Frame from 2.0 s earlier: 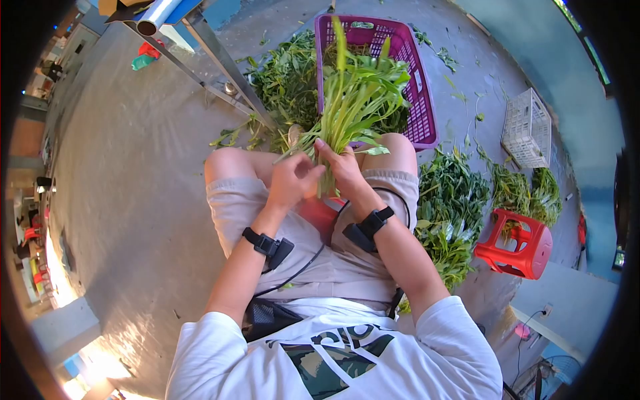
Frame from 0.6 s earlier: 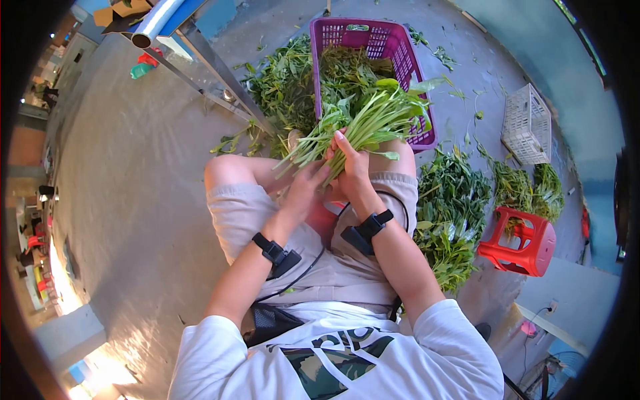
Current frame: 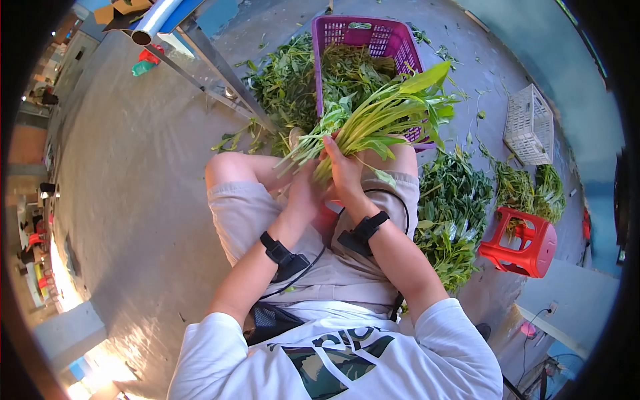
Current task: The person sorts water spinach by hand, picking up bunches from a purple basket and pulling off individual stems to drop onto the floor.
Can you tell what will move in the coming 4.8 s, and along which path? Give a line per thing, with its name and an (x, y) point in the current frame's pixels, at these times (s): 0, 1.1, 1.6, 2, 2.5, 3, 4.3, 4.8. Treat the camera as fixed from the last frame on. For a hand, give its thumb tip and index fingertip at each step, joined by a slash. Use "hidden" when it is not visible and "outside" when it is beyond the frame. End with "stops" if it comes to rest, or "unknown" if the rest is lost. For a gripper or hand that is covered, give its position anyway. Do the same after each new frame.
thick bunch of water spinach: (374, 120) (369, 118) (371, 121) (372, 120) (379, 118) (423, 125) (437, 130) (404, 114)
thin bunch of water spinach: hidden hidden hidden hidden hidden (336, 130) (366, 79) (346, 70)
left hand: (309, 160)/(324, 158) (311, 159)/(317, 154) (335, 186)/(325, 158) (341, 192)/(335, 164) (346, 194)/(338, 161) (333, 144)/(327, 133) (332, 90)/(327, 96) (346, 148)/(348, 148)
right hand: (326, 138)/(333, 137) (320, 144)/(326, 134) (331, 140)/(337, 133) (329, 142)/(335, 133) (343, 136)/(344, 135) (394, 124)/(393, 123) (409, 127)/(405, 128) (362, 142)/(362, 140)

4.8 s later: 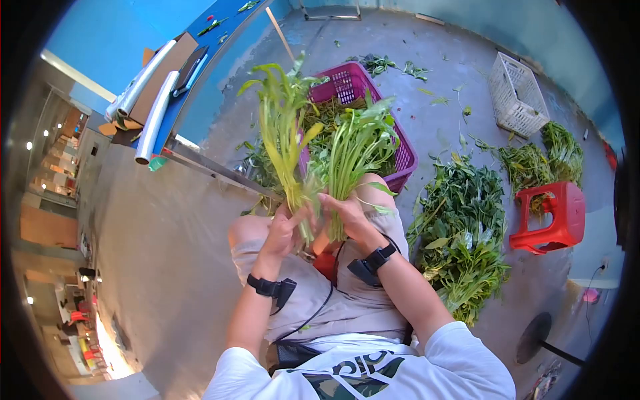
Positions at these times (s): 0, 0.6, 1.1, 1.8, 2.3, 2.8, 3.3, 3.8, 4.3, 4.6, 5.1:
thick bunch of water spinach: (350, 158) (307, 167) (326, 166) (328, 167) (300, 155) (319, 152) (302, 175) (318, 166) (308, 174) (318, 171) (325, 171)
thin bunch of water spinach: (284, 145) (278, 171) (255, 179) (238, 187) (234, 191) (239, 190) (266, 175) (242, 182) (274, 183) (273, 181) (277, 179)
left hand: (302, 206)/(308, 204) (286, 211)/(287, 200) (278, 210)/(280, 206) (260, 211)/(264, 211) (254, 216)/(256, 215) (259, 217)/(260, 214) (283, 218)/(283, 211) (265, 217)/(265, 214) (294, 220)/(288, 217) (289, 221)/(287, 217) (289, 220)/(288, 217)
right hand: (320, 196)/(323, 193) (292, 206)/(295, 200) (300, 199)/(304, 199) (304, 195)/(307, 194) (283, 187)/(286, 175) (298, 177)/(301, 171) (285, 213)/(288, 209) (300, 199)/(303, 197) (291, 204)/(295, 200) (297, 196)/(302, 192) (306, 187)/(308, 189)

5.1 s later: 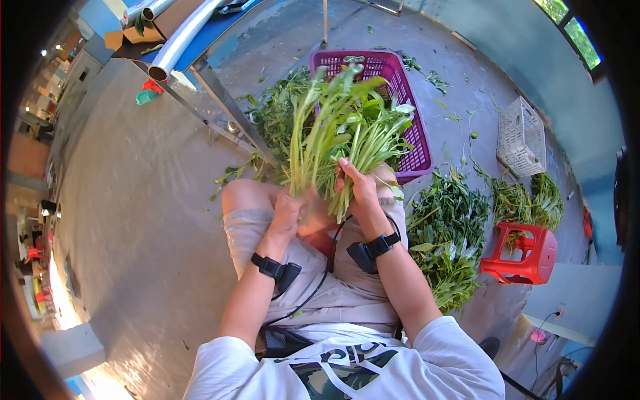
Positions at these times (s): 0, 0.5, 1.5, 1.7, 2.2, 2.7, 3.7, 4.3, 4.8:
thick bunch of water spinach: (368, 150) (363, 137) (378, 147) (418, 159) (340, 139) (360, 143) (360, 148) (356, 154) (347, 143)
thin bunch of water spinach: (312, 142) (294, 135) (270, 137) (280, 134) (297, 132) (274, 133) (290, 134) (305, 142) (310, 142)
left hand: (314, 191)/(311, 187) (301, 186)/(302, 184) (285, 179)/(291, 178) (290, 182)/(297, 181) (308, 188)/(309, 185) (278, 177)/(294, 178) (295, 180)/(300, 176) (295, 185)/(307, 181) (307, 184)/(315, 187)
right hand: (344, 160)/(343, 162) (332, 165)/(334, 153) (368, 160)/(362, 163) (397, 150)/(396, 142) (310, 180)/(312, 177) (330, 171)/(329, 169) (335, 169)/(333, 164) (332, 165)/(331, 167) (316, 180)/(317, 177)

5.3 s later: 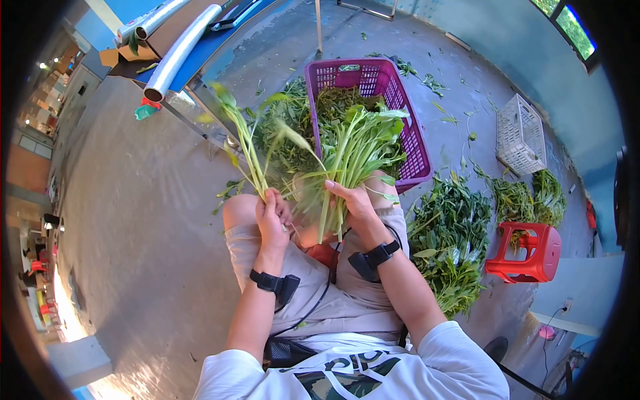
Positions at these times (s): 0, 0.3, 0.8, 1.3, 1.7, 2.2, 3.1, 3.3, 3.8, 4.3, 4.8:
thick bunch of water spinach: (352, 158) (350, 152) (338, 154) (321, 159) (325, 162) (331, 156) (365, 157) (398, 159) (409, 158) (337, 161) (326, 158)
thin bunch of water spinach: (250, 158) (270, 157) (258, 156) (259, 157) (261, 159) (274, 157) (248, 155) (258, 158) (272, 152) (287, 158) (248, 160)
left hand: (266, 191)/(277, 194) (287, 196)/(299, 193) (295, 200)/(297, 196) (304, 202)/(304, 191) (305, 200)/(302, 194) (301, 195)/(302, 193) (279, 193)/(283, 187) (287, 195)/(291, 189) (299, 200)/(302, 190) (298, 201)/(301, 201) (296, 200)/(294, 198)
right hand: (328, 183)/(328, 183) (328, 185)/(327, 180) (324, 197)/(316, 190) (313, 208)/(311, 201) (310, 207)/(311, 196) (314, 201)/(314, 192) (342, 186)/(342, 184) (392, 159)/(388, 163) (370, 164)/(370, 162) (318, 195)/(321, 196) (306, 209)/(309, 203)

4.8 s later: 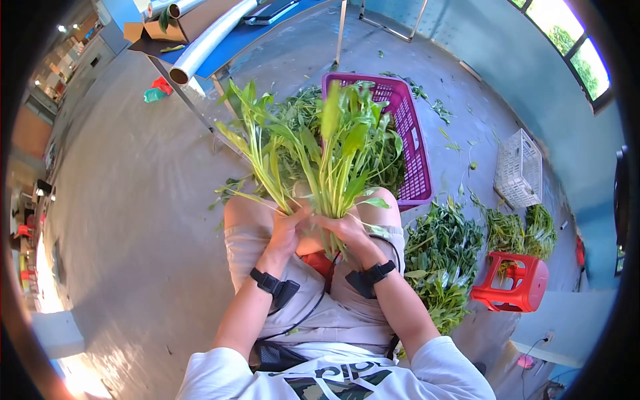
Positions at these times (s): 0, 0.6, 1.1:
thick bunch of water spinach: (340, 170) (364, 172) (363, 164)
left hand: (305, 207)/(303, 205) (306, 204)/(315, 207) (283, 192)/(284, 206)
right hand: (315, 217)/(317, 212) (348, 194)/(342, 200) (368, 204)/(358, 204)

